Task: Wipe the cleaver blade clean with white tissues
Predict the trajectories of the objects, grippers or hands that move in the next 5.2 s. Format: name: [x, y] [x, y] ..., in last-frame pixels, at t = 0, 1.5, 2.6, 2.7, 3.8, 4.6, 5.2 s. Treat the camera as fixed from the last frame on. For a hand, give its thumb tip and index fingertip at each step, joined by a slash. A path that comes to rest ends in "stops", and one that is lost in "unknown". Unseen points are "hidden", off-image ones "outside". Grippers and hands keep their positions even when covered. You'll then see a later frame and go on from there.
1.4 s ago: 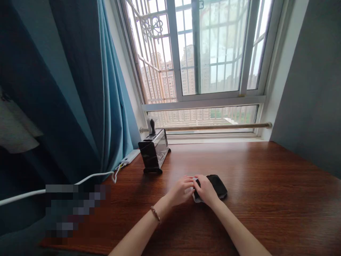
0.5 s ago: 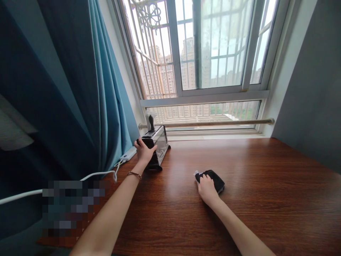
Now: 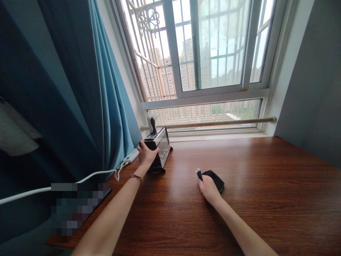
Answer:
black knife block: [158, 149] [209, 155] stops
cleaver with white-wrapped handle: hidden [204, 119] [213, 176] [215, 178] [216, 193] [220, 202] [225, 213]
black and white wiping cloth: [211, 181] [220, 164] [215, 189] [218, 192] [283, 183] [217, 191] [232, 186]
left hand: [158, 148]/[142, 140] [208, 127]/[206, 122] [179, 173]/[173, 164] [183, 177]/[176, 167] [207, 225]/[214, 219] [214, 233]/[214, 228] [221, 248]/[220, 242]
right hand: [201, 179]/[199, 183] [223, 164]/[221, 160] [228, 173]/[216, 161] [231, 175]/[218, 163] [271, 187]/[253, 182] [214, 202]/[205, 193] [218, 194]/[216, 184]

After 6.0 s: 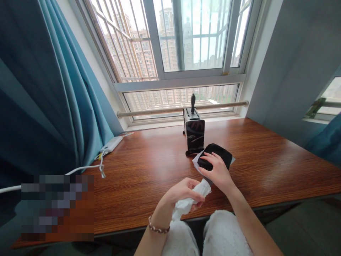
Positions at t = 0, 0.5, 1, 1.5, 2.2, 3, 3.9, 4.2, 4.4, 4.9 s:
black and white wiping cloth: [214, 158] [217, 157] [229, 156] [239, 156] [237, 163] [223, 182] stops
left hand: [206, 201]/[203, 199] [206, 202]/[204, 200] [208, 213]/[212, 209] [201, 212]/[202, 205] [197, 205]/[198, 202] [199, 203]/[201, 200] stops
right hand: [201, 167]/[201, 158] [203, 163]/[203, 154] [226, 155]/[229, 155] [237, 156]/[239, 161] [237, 161]/[234, 154] [227, 169]/[222, 164] stops

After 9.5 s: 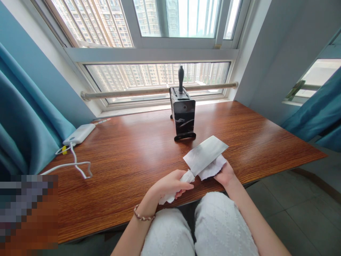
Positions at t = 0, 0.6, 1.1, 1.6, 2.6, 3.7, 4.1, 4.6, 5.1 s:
cleaver with white-wrapped handle: [200, 160] [201, 159] [197, 161] [196, 164] [196, 165] [202, 153] [201, 149] [214, 148] [200, 157]
black and white wiping cloth: [214, 168] [216, 164] [209, 157] [219, 152] [216, 150] [203, 166] [195, 174] [203, 178] [266, 164]
left hand: [193, 188]/[190, 187] [193, 188]/[190, 186] [192, 189]/[189, 188] [191, 190]/[189, 189] [192, 192]/[188, 189] [190, 187]/[191, 185] [188, 189]/[191, 185] [188, 178]/[191, 173] [183, 167]/[188, 179]
right hand: [213, 154]/[209, 150] [219, 151]/[212, 149] [209, 167]/[202, 157] [211, 158]/[207, 152] [205, 153]/[202, 148] unknown

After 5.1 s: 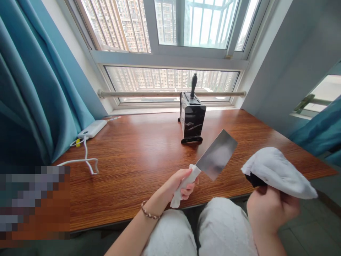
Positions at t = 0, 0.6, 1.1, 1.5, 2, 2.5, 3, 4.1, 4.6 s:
cleaver with white-wrapped handle: [209, 161] [203, 162] [204, 163] [204, 163] [203, 164] stops
black and white wiping cloth: [277, 173] [216, 167] [227, 153] [228, 152] [227, 154] [212, 164] [205, 157] [222, 148] [214, 158]
left hand: [192, 168]/[197, 182] [194, 179]/[189, 179] stops
right hand: [265, 178]/[264, 170] [220, 179]/[209, 168] [229, 160]/[219, 156] [228, 158]/[219, 152] [227, 162]/[217, 158] [217, 176]/[203, 172] [206, 163]/[196, 156] [218, 153]/[212, 146] [213, 165]/[205, 157]

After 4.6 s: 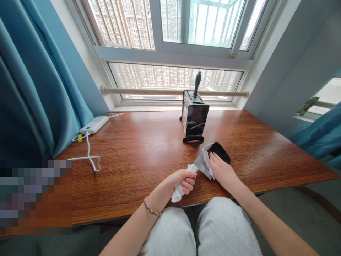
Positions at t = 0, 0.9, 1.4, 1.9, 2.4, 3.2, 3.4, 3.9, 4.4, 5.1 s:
black and white wiping cloth: [216, 157] [220, 153] [222, 154] [208, 162] [205, 155] [217, 148] [220, 148] [225, 155] [205, 165] [205, 157]
left hand: [196, 175]/[193, 177] [195, 175]/[192, 176] [195, 175]/[192, 176] [194, 172]/[193, 177] [195, 172]/[193, 177] [194, 172]/[192, 176] [194, 172]/[192, 176] [195, 172]/[193, 177] [194, 168]/[195, 177] [193, 168]/[193, 177]
right hand: [215, 164]/[206, 156] [219, 159]/[210, 152] [220, 159]/[213, 153] [209, 169]/[200, 162] [205, 161]/[196, 153] [214, 152]/[208, 144] [217, 152]/[212, 144] [223, 162]/[215, 153] [213, 174]/[197, 168] [208, 163]/[198, 156]

